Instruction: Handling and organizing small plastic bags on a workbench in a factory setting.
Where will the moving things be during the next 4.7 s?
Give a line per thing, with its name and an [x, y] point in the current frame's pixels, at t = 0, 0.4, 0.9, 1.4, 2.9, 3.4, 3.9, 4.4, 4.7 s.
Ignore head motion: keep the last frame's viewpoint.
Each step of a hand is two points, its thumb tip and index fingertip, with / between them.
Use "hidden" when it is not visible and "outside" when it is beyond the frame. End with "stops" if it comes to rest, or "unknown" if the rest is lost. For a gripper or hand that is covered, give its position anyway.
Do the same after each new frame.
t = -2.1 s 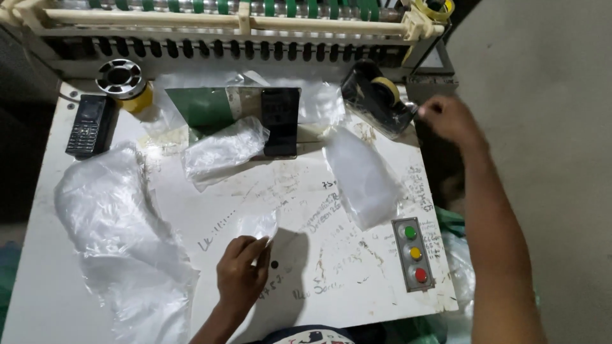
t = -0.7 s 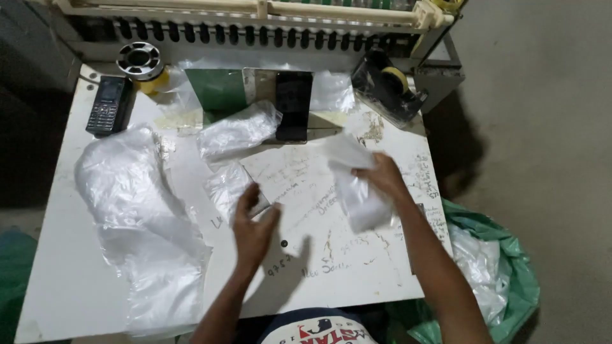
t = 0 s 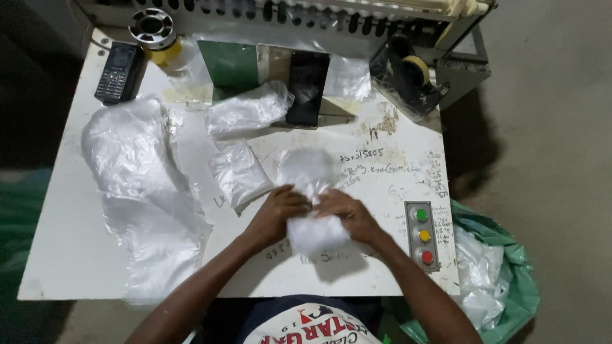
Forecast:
stack of clear plastic bags: [312, 203] [312, 195] [315, 214] [333, 213] [452, 219] [329, 230] [355, 232] [359, 207] [338, 194]
single clear plastic bag: hidden hidden hidden [172, 270] [320, 227] [307, 222] [323, 241] [340, 199] [330, 191]
left hand: [304, 216]/[309, 212] [295, 184]/[287, 172] [300, 214]/[298, 217] [158, 256]/[158, 256] [305, 227]/[307, 230] [280, 231]/[281, 231] [309, 235]/[305, 230] [325, 212]/[324, 210] [346, 226]/[347, 220]
right hand: [341, 212]/[321, 211] [309, 225]/[307, 188] [307, 224]/[312, 204] [330, 217]/[337, 197] [437, 222]/[450, 217] [334, 238]/[325, 218] [356, 231]/[351, 219] [356, 212]/[358, 204] [348, 210]/[347, 202]

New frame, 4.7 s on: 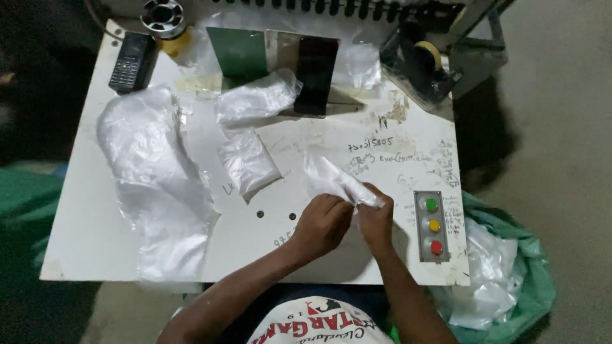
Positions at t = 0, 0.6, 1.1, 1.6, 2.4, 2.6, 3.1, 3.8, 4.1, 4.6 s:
stack of clear plastic bags: [344, 182] [316, 185] [337, 198] [321, 201] [319, 246] [317, 259] [314, 254] [296, 194] [305, 193] [271, 192]
single clear plastic bag: [337, 179] [316, 185] [337, 198] [321, 201] [319, 246] [317, 259] [314, 254] [296, 194] [305, 193] [271, 192]
left hand: [352, 212]/[353, 206] [332, 229]/[340, 219] [328, 194]/[330, 173] [343, 227]/[345, 204] [319, 226]/[316, 218] [315, 239]/[312, 232] [311, 236]/[305, 242] [304, 208]/[301, 202] [319, 206]/[322, 204] [250, 169]/[247, 168]
right hand: [355, 198]/[354, 190] [345, 186]/[334, 202] [366, 150]/[372, 135] [364, 154]/[347, 146] [327, 227]/[329, 219] [325, 234]/[325, 230] [341, 235]/[338, 234] [461, 87]/[462, 96] [372, 159]/[370, 163] [278, 184]/[285, 173]

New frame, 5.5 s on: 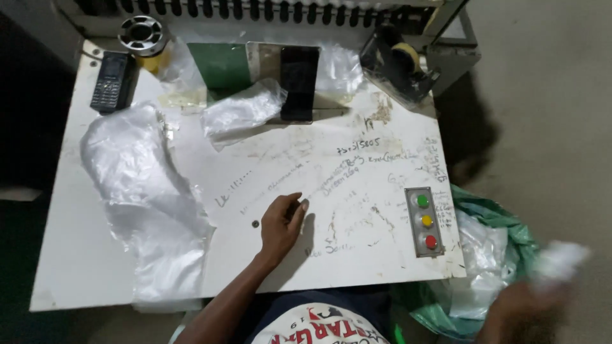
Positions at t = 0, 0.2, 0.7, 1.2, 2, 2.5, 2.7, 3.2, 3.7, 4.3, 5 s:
stack of clear plastic bags: [180, 65] [180, 65] [180, 65] [173, 27] [294, 221] [301, 220] [293, 234] [287, 206] [272, 189] [290, 219] [375, 200]
stack of clear plastic bags: [339, 69] [339, 69] [339, 69] [324, 56] [361, 140] stops
left hand: [302, 206]/[298, 195] [247, 176]/[236, 162] [128, 61]/[171, 101] [192, 52]/[183, 60] [234, 178]/[268, 197] [301, 241]/[281, 220] [296, 219]/[283, 211] [287, 217]/[287, 211] [258, 175]/[242, 164] [251, 225]/[246, 212] [265, 208]/[271, 217]
right hand: [534, 273]/[547, 279] [499, 253]/[495, 256] [343, 82]/[359, 92] [323, 72]/[337, 67] [304, 214]/[309, 210] [315, 219]/[320, 211] [302, 216]/[307, 214] [302, 217]/[301, 210] [282, 208]/[277, 182] [296, 226]/[297, 202] [360, 216]/[371, 195]

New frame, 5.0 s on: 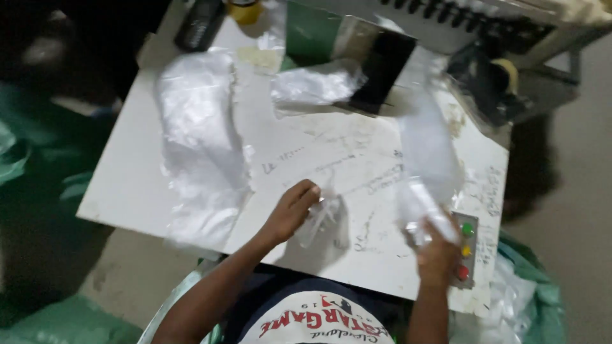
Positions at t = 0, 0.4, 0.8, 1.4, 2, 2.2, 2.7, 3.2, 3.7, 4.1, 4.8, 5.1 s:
stack of clear plastic bags: [427, 212] [370, 218] [396, 216] [391, 203] [372, 202] [385, 192] [385, 173] [320, 180] [324, 173] [321, 162] [302, 154] [302, 154]
stack of clear plastic bags: [427, 143] [427, 143] [427, 143] [427, 143] [427, 143] [427, 143] [427, 143] [427, 143] [427, 143] [427, 143] [408, 164] [384, 212]
single clear plastic bag: [322, 220] [362, 190] [356, 174] [345, 175] [362, 181] [375, 171] [385, 173] [320, 180] [324, 173] [321, 162] [302, 154] [302, 154]
left hand: [319, 188]/[319, 198] [312, 176]/[340, 198] [332, 168]/[328, 168] [318, 173]/[306, 158] [343, 188]/[358, 173] [352, 187]/[355, 181] [380, 208]/[381, 206] [323, 176]/[332, 158] [312, 167]/[315, 149] [306, 169]/[302, 144] [367, 182]/[343, 152] [390, 205]/[379, 193]
right hand: [404, 223]/[421, 205] [373, 234]/[375, 212] [395, 222]/[400, 197] [394, 213]/[397, 178] [369, 203]/[368, 193] [380, 195]/[388, 181] [383, 197]/[375, 194] [329, 172]/[322, 181] [327, 145]/[325, 123] [356, 168]/[358, 142] [412, 164]/[418, 159] [396, 197]/[389, 199]

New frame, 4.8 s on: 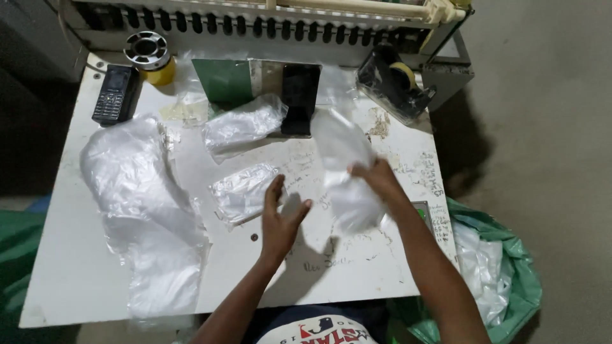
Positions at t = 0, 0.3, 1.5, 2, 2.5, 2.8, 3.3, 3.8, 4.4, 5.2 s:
stack of clear plastic bags: [348, 174] [334, 225] [307, 212] [331, 220] [382, 213] [382, 219] [370, 223] [337, 215] [326, 182] [322, 196]
single clear plastic bag: hidden hidden hidden [166, 277] [310, 236] [325, 208] [332, 211] [329, 205] [326, 181] [323, 196]
left hand: [309, 203]/[282, 180] [339, 217]/[329, 208] [301, 212]/[297, 206] [177, 273]/[165, 280] [289, 227]/[289, 218] [300, 196]/[323, 212] [309, 207]/[307, 207] [310, 207]/[321, 199] [343, 212]/[345, 212] [308, 201]/[309, 178]
right hand: [351, 173]/[357, 166] [341, 209]/[336, 211] [307, 228]/[314, 210] [330, 228]/[339, 206] [402, 238]/[405, 228] [406, 228]/[402, 210] [376, 232]/[373, 207] [346, 222]/[339, 208] [345, 197]/[340, 197] [324, 180]/[323, 158]

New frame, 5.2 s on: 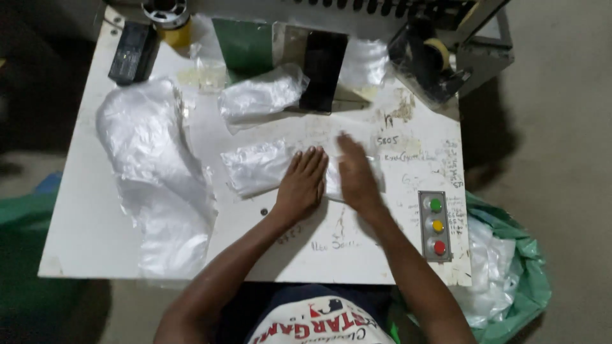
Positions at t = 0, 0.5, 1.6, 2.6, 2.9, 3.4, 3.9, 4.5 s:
stack of clear plastic bags: [256, 167] [256, 167] [256, 167] [256, 167] [256, 167] [256, 167] [256, 167] [319, 184]
stack of clear plastic bags: [339, 177] [325, 175] [324, 258] [303, 192] [308, 191] [313, 194] stops
single clear plastic bag: [256, 167] [256, 167] [256, 167] [256, 167] [256, 167] [256, 167] [256, 167] [319, 184]
single clear plastic bag: [339, 177] [325, 175] [324, 258] [303, 192] [308, 191] [313, 194] stops
left hand: [324, 181]/[327, 157] [345, 194]/[347, 183] [321, 237]/[313, 233] [309, 208]/[307, 206] [316, 208]/[314, 203] [330, 209]/[327, 205] [327, 206]/[327, 206] [294, 196]/[298, 197]
right hand: [344, 160]/[344, 138] [384, 149]/[376, 136] [329, 238]/[335, 233] [454, 62]/[456, 73] [471, 58]/[468, 68] [476, 109]/[486, 109] [330, 200]/[336, 199] [315, 222]/[324, 183]

